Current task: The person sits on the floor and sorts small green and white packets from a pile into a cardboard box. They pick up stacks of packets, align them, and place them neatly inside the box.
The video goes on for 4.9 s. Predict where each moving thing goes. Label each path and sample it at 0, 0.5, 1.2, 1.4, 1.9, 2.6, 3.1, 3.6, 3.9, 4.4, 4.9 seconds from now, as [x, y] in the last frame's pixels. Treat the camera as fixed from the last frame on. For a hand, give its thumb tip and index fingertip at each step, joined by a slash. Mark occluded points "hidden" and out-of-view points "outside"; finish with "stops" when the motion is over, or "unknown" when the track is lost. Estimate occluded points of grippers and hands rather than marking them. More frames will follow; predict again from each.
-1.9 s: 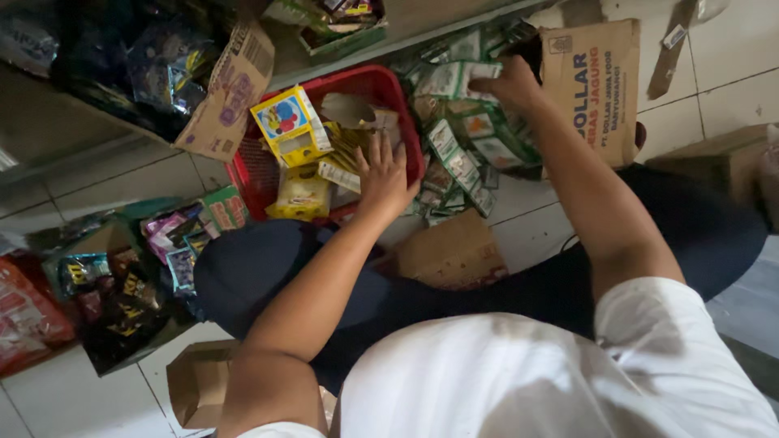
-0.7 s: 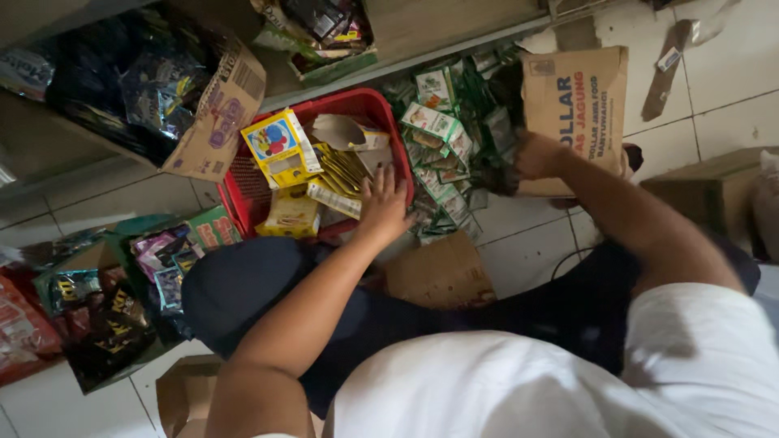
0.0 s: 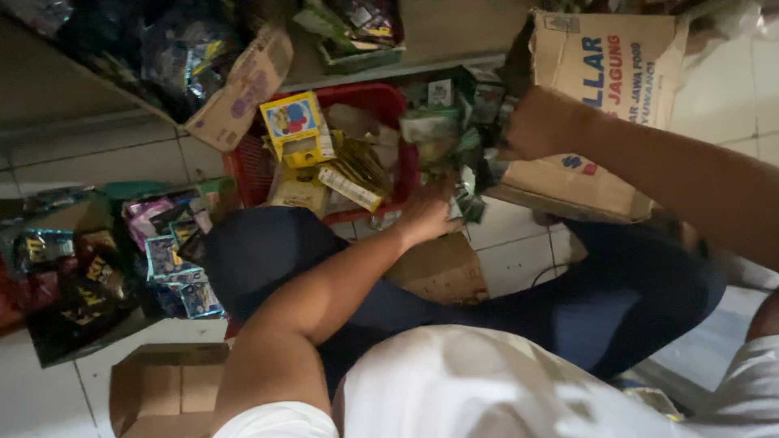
brown cardboard box with printed lettering: [590, 112] [552, 105] [616, 114] [650, 115] [566, 111] [355, 121] stops
strip of green and white garlic sachets: hidden hidden hidden hidden hidden hidden hidden hidden [472, 168] [418, 132] [361, 105]
pile of green and white sachets: [453, 140] [446, 147] [472, 148] [479, 151] [500, 151] [500, 151] [500, 151] [495, 155] [716, 136] [503, 148] [495, 147]
left hand: [461, 224]/[454, 169] [470, 220]/[463, 180] [463, 218]/[450, 184] [463, 219]/[452, 177] [450, 174]/[440, 161] [261, 213]/[253, 216] [418, 211]/[423, 173] [456, 248]/[453, 221] [464, 182]/[467, 175] [410, 155]/[406, 135] [324, 136]/[306, 108]
right hand: [509, 156]/[540, 137] [492, 152]/[512, 142] [526, 161]/[555, 145] [543, 158]/[573, 141] [577, 135]/[626, 134] [409, 163]/[410, 145] [460, 203]/[455, 176] [482, 179]/[480, 157] [501, 208]/[495, 183] [453, 211]/[468, 204] [457, 217]/[469, 219]

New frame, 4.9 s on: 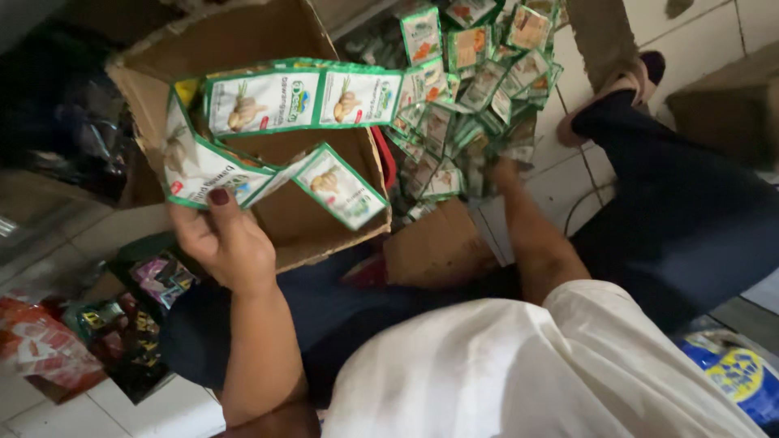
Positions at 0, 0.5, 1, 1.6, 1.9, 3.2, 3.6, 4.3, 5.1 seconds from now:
strip of green and white garlic sachets: [256, 134] [263, 128] [260, 128] [259, 129] [253, 130] [247, 134] [255, 132] [247, 125] [207, 157]
pile of green and white sachets: [469, 97] [437, 120] [449, 98] [431, 118] [421, 108] hidden [479, 75] [467, 59] [450, 130]
left hand: [218, 195]/[190, 166] [237, 185]/[217, 163] [241, 184]/[215, 160] [239, 184]/[218, 159] [230, 190]/[199, 158] [229, 185]/[214, 167] [231, 187]/[206, 167] [228, 188]/[205, 171] [191, 197]/[190, 168]
right hand: [471, 164]/[487, 160] [437, 40]/[446, 10] [428, 171]/[456, 165] [445, 88]/[465, 67] [392, 189]/[383, 169] unknown

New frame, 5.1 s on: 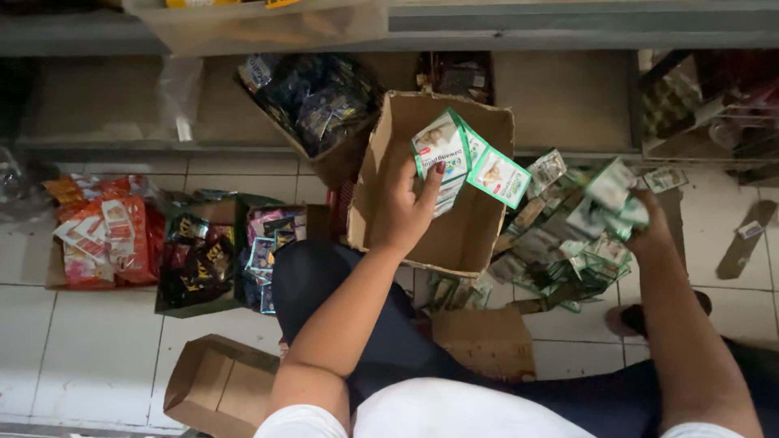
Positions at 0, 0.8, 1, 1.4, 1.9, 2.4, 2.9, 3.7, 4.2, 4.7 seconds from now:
strip of green and white garlic sachets: [460, 158] [458, 161] [460, 175] [451, 176] [455, 177] [452, 181] [449, 182] [477, 173] [491, 172] [491, 164]
pile of green and white sachets: [566, 237] [571, 229] [579, 232] [556, 253] [555, 250] [545, 255] [543, 255] [576, 229] [579, 228] [571, 223]
left hand: [440, 170]/[439, 160] [435, 175]/[431, 165] [432, 193]/[427, 180] [428, 192]/[422, 177] [427, 200]/[420, 184] [426, 208]/[415, 189] [424, 208]/[417, 194] [455, 197]/[453, 183] [464, 196]/[459, 180] [470, 193]/[466, 176]
right hand: [617, 194]/[613, 193] [534, 240]/[528, 246] [536, 264]/[535, 276] [489, 309]/[492, 303] [452, 290]/[469, 271] [452, 304]/[458, 291] [454, 309]/[458, 286] [590, 215]/[602, 192] [578, 275]/[593, 271] [543, 248]/[540, 254]

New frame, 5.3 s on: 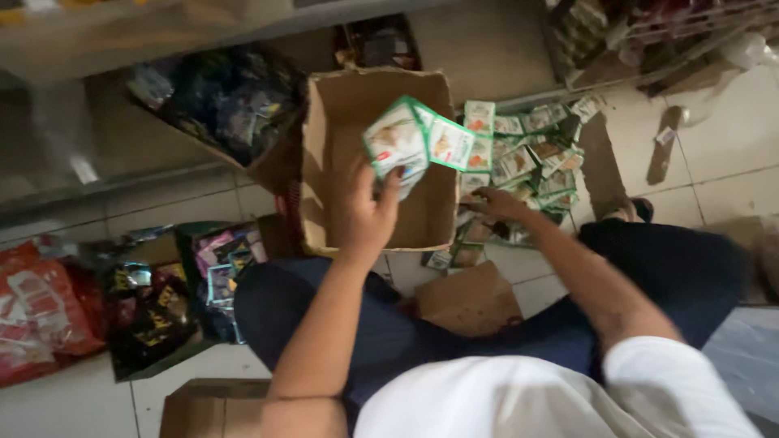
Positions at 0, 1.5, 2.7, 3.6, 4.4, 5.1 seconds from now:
brown cardboard box with printed lettering: [380, 162] [380, 162] [380, 162] [380, 162] [380, 162] [385, 144]
strip of green and white garlic sachets: [411, 140] [494, 122] [412, 151] [446, 157] [415, 131] [354, 115]
left hand: [394, 173]/[384, 154] [466, 170]/[447, 162] [392, 142]/[390, 120] [453, 191]/[418, 156] [356, 128]/[375, 109] [322, 150]/[295, 143]
right hand: [465, 200]/[473, 184] [530, 115]/[504, 104] [432, 170]/[443, 132] [440, 176]/[464, 143] [424, 131]/[465, 77] [358, 132]/[358, 82]

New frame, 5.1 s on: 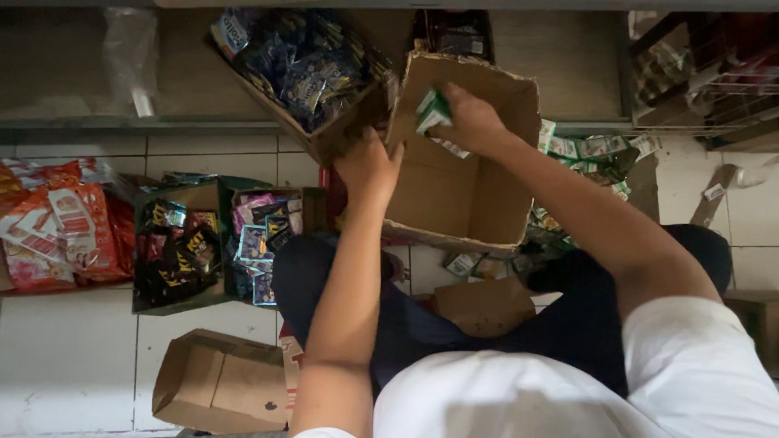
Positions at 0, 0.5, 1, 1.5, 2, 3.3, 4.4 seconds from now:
strip of green and white garlic sachets: [438, 119] [399, 141] [400, 133] [390, 136] stops
strip of green and white coriander sachets: hidden hidden hidden hidden hidden [612, 133] [583, 156]
pile of green and white sachets: [578, 183] [578, 183] [578, 183] [578, 183] [550, 186] [590, 187] [590, 187]
left hand: [399, 145]/[373, 133] [380, 178]/[371, 185] [426, 154]/[402, 127] [490, 193]/[490, 165] [539, 236]/[544, 197] [644, 110]/[621, 104] [565, 150]/[558, 139]
right hand: [433, 136]/[445, 90] [396, 143]/[395, 134] [436, 152]/[422, 120] [555, 174]/[559, 152] [537, 185]/[538, 174] [595, 164]/[609, 137] [657, 157]/[635, 119]

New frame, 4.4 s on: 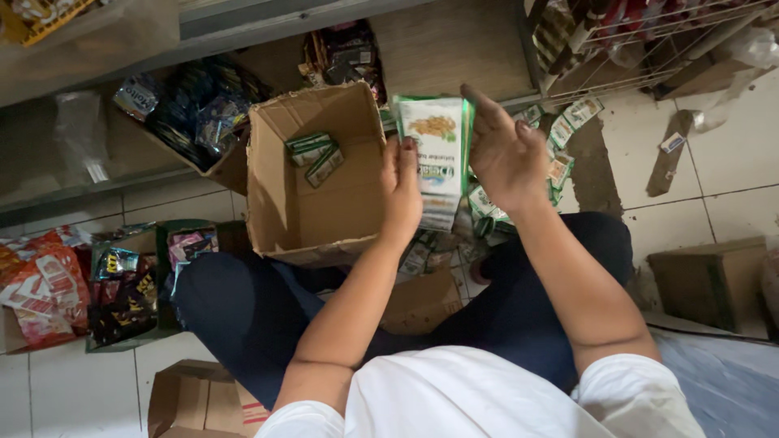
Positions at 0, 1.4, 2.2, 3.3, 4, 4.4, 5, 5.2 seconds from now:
brown cardboard box with printed lettering: [319, 173] [319, 173] [319, 173] [319, 173] [349, 164] [346, 164] [321, 158] [321, 158]
strip of green and white coriander sachets: [432, 152] [455, 181] [437, 183] [291, 136] [335, 161] [326, 161] [311, 156] [311, 156]
left hand: [415, 149]/[423, 136] [424, 195]/[401, 161] [400, 188]/[404, 154] [251, 158]/[256, 115] [271, 174]/[274, 169] [276, 178]/[274, 167] [338, 164]/[321, 136] [380, 184]/[371, 155]
right hand: [485, 142]/[467, 105] [439, 212]/[468, 149] [432, 242]/[473, 175] [313, 172]/[326, 102] [340, 173]/[324, 154] [331, 196]/[313, 140] [430, 120]/[427, 90] [477, 126]/[483, 113]

